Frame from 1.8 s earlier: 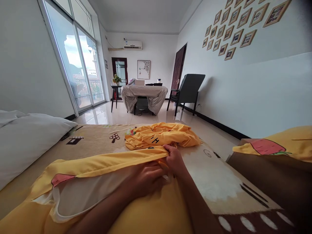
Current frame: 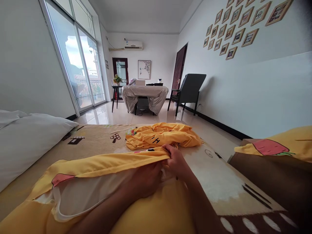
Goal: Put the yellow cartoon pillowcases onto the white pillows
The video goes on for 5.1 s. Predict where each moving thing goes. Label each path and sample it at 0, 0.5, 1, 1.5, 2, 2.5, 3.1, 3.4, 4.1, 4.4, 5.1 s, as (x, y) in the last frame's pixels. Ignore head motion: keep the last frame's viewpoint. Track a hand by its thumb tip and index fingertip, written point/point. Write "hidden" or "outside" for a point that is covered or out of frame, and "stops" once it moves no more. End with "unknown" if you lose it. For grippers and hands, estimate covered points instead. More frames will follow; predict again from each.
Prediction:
left hand: (159, 173)/(165, 164) (159, 176)/(163, 173) (160, 169)/(167, 167) (162, 174)/(164, 172) (159, 170)/(165, 169) (162, 170)/(168, 168) (160, 167)/(162, 162) (157, 167)/(161, 168) (158, 171)/(164, 159) (158, 171)/(164, 160) (157, 169)/(162, 161)
right hand: (165, 161)/(158, 152) (168, 158)/(162, 152) (164, 158)/(160, 151) (164, 159)/(158, 152) (162, 158)/(159, 153) (165, 161)/(158, 155) (161, 161)/(156, 156) (162, 162)/(155, 157) (164, 160)/(156, 154) (164, 160)/(156, 154) (159, 159)/(158, 163)

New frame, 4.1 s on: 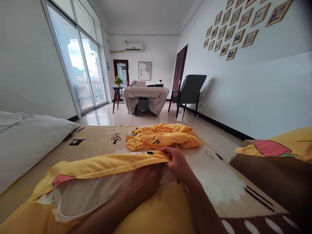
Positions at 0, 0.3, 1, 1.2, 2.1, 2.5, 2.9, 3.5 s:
left hand: (158, 172)/(164, 160) (158, 172)/(164, 161) (157, 170)/(162, 162) (157, 171)/(163, 165) (158, 169)/(163, 164) (159, 168)/(165, 164) (155, 167)/(160, 163) (154, 175)/(155, 171)
right hand: (164, 161)/(156, 155) (164, 161)/(156, 155) (159, 160)/(157, 164) (160, 161)/(163, 167) (159, 160)/(167, 166) (160, 161)/(166, 166) (158, 158)/(161, 164) (171, 145)/(166, 151)

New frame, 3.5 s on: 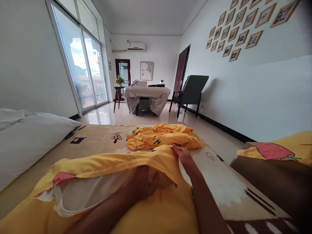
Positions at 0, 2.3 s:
yellow cartoon pillowcase: (112, 179) (29, 222)
white pillow: (100, 189) outside
left hand: (154, 175)/(155, 171) outside
right hand: (172, 145)/(167, 151) (189, 102)/(179, 103)

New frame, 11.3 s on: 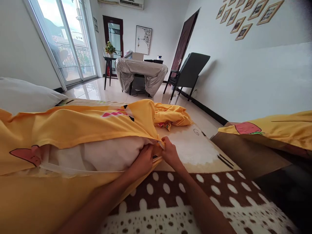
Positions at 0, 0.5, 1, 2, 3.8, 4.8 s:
left hand: (151, 154)/(158, 146) (150, 153)/(153, 140) (153, 159)/(161, 156) (148, 161)/(152, 158) (155, 156)/(156, 152) unknown
right hand: (162, 150)/(160, 144) (159, 147)/(158, 141) (161, 147)/(157, 145) (160, 153)/(158, 148) (167, 156)/(164, 156) (166, 156)/(164, 159)

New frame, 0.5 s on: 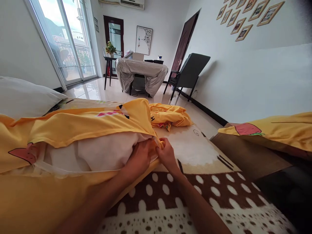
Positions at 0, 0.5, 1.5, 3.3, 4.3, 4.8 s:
left hand: (149, 153)/(153, 140) (152, 159)/(160, 156) (148, 161)/(151, 158) (155, 156)/(155, 153) unknown
right hand: (158, 147)/(158, 141) (161, 148)/(156, 145) (159, 153)/(157, 149) (166, 156)/(164, 157) (165, 156)/(164, 159) (166, 154)/(163, 156)

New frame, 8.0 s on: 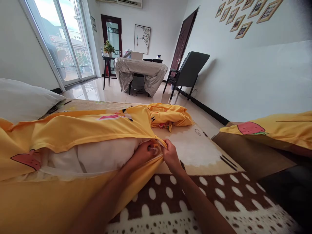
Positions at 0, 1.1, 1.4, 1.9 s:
left hand: (155, 150)/(159, 147) (156, 148)/(160, 150) (156, 152)/(158, 157) (154, 152)/(158, 152)

